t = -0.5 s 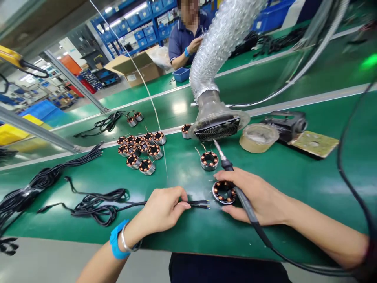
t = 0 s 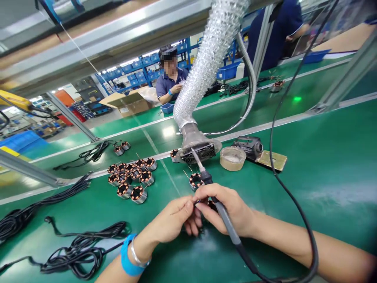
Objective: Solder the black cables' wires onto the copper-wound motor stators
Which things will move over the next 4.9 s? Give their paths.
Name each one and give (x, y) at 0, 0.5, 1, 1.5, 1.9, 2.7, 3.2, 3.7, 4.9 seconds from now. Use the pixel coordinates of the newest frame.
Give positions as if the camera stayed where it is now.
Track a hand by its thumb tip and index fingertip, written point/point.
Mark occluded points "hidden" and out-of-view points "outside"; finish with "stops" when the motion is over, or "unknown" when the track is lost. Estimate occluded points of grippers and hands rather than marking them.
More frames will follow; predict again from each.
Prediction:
soldering iron: (218, 204) (215, 206) (214, 205) (208, 211) (217, 204) (252, 210) (255, 204) (247, 217) (244, 236)
bundled black cable: (94, 237) (101, 229) (104, 228) (106, 227) (105, 225) (109, 225) (112, 223) stops
left hand: (195, 201)/(200, 216) (194, 198)/(195, 209) (190, 196)/(191, 207) (197, 202)/(196, 212) (197, 202)/(193, 211) (194, 197)/(191, 205) (195, 198)/(192, 204) stops
right hand: (203, 203)/(198, 199) (200, 205)/(197, 200) (199, 202)/(196, 191) (199, 202)/(192, 201) (204, 200)/(196, 196) (233, 204)/(222, 191) (234, 201)/(227, 197) (226, 211)/(217, 203) (228, 225)/(215, 215)

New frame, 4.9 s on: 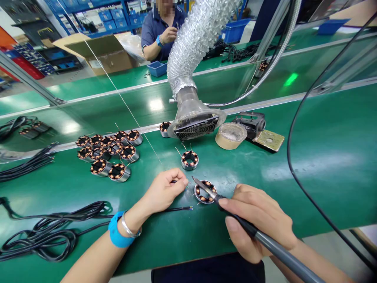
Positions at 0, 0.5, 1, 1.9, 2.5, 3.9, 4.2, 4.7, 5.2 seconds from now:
soldering iron: (256, 233) (253, 227) (230, 202) (255, 232) (255, 227) (226, 210) (218, 208) (218, 200) (239, 204)
left hand: (188, 180)/(184, 187) (188, 180)/(183, 187) (187, 181)/(181, 191) (188, 180)/(181, 188) (187, 179)/(181, 188) (191, 189)/(186, 199) (193, 188)/(185, 199) (193, 186)/(184, 197) (192, 183)/(186, 195)
right hand: (229, 215)/(219, 207) (230, 212)/(219, 201) (211, 190)/(202, 184) (231, 216)/(219, 208) (231, 214)/(220, 204) (205, 195)/(197, 195) (204, 195)/(193, 195) (203, 191)/(194, 185) (219, 191)/(212, 179)

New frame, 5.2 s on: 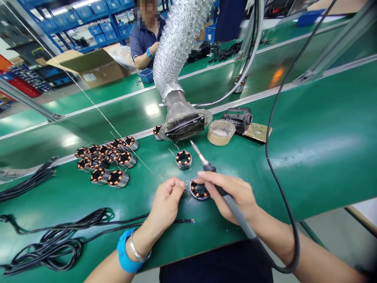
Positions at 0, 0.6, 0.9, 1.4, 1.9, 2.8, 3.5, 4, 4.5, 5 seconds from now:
soldering iron: (225, 195) (255, 189) (254, 193) (259, 214) (261, 212) (258, 211) (261, 210) (260, 208) (220, 195) (213, 206)
bundled black cable: (77, 226) (82, 222) (82, 222) (83, 221) (84, 220) (84, 219) (85, 219) (84, 219) (80, 223) (76, 227)
left hand: (186, 181)/(181, 194) (186, 182)/(182, 195) (186, 183)/(181, 196) (186, 183)/(182, 196) (186, 183)/(182, 197) (186, 184)/(181, 196) (186, 184)/(181, 197) (187, 183)/(182, 196) (186, 185)/(182, 201) (186, 188)/(182, 201)
right hand: (209, 186)/(199, 175) (230, 186)/(221, 180) (229, 192)/(221, 185) (234, 210)/(221, 199) (236, 208)/(223, 197) (232, 208)/(218, 199) (236, 206)/(221, 196) (236, 204)/(225, 190) (203, 187)/(195, 185) (199, 196)/(190, 195)

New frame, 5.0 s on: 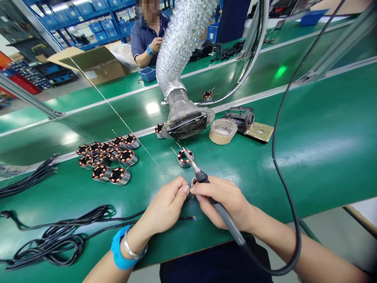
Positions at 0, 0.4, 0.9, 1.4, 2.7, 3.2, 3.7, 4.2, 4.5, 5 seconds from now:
soldering iron: (216, 203) (215, 199) (216, 195) (252, 203) (263, 202) (257, 227) (267, 224) (267, 221) (271, 184) (252, 178)
right hand: (202, 193)/(192, 192) (199, 193)/(193, 189) (203, 187)/(196, 186) (226, 193)/(220, 176) (235, 196)/(227, 189) (232, 216)/(220, 206) (241, 214)/(229, 202) (240, 209)/(229, 196) (245, 173)/(241, 161) (229, 166)/(224, 160)

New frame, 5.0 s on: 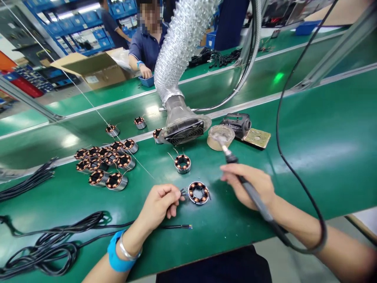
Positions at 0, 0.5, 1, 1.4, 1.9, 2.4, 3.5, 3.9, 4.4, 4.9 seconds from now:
soldering iron: (246, 186) (211, 193) (205, 192) (202, 192) (233, 208) (212, 185) (212, 190) (216, 190) (217, 190) (225, 185)
copper-wound motor stator: (199, 193) (196, 193) (195, 195) (196, 195) (216, 228) (217, 231) stops
copper-wound motor stator: (183, 164) (183, 164) (183, 164) (183, 164) (182, 165) (191, 183) (196, 184) (199, 184) stops
bundled black cable: (42, 259) (42, 259) (42, 259) (42, 259) (42, 259) (42, 259) (42, 259) (37, 267) (30, 272) (41, 258)
left hand: (181, 191)/(181, 201) (184, 193)/(188, 202) (185, 194)/(190, 200) (183, 218)/(193, 201) (176, 171)/(182, 165) (176, 177)/(174, 186) (194, 193)/(189, 201) (162, 249)/(159, 247) (132, 234)/(136, 237) (163, 185)/(163, 188)
right hand: (225, 174)/(220, 168) (197, 192)/(189, 188) (194, 191)/(185, 184) (196, 188)/(185, 186) (215, 213)/(212, 198) (198, 193)/(196, 179) (199, 194)/(196, 181) (199, 194)/(197, 179) (200, 194)/(197, 180) (204, 186)/(205, 172)

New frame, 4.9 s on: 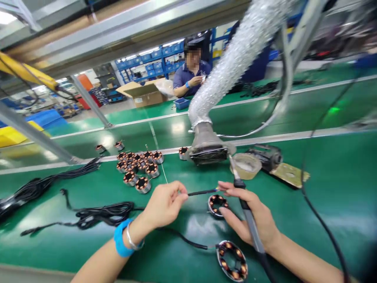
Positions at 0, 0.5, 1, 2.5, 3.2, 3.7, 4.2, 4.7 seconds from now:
soldering iron: (246, 210) (233, 207) (231, 206) (232, 204) (242, 206) (263, 202) (258, 204) (256, 216)
copper-wound motor stator: (218, 206) (218, 206) (218, 206) (217, 203) (219, 198) stops
bundled black cable: (97, 219) (103, 214) (108, 211) (109, 209) (112, 206) (115, 204) stops
left hand: (186, 193)/(185, 196) (203, 194)/(207, 203) (208, 198)/(209, 204) (208, 199)/(203, 206) (202, 188)/(198, 191) (202, 190)/(200, 194) stops
right hand: (224, 206)/(227, 192) (212, 200)/(213, 193) (212, 199)/(212, 192) (216, 195)/(212, 191) (225, 194)/(217, 182) (238, 196)/(232, 191) (234, 199)/(227, 191) (234, 208)/(224, 198)

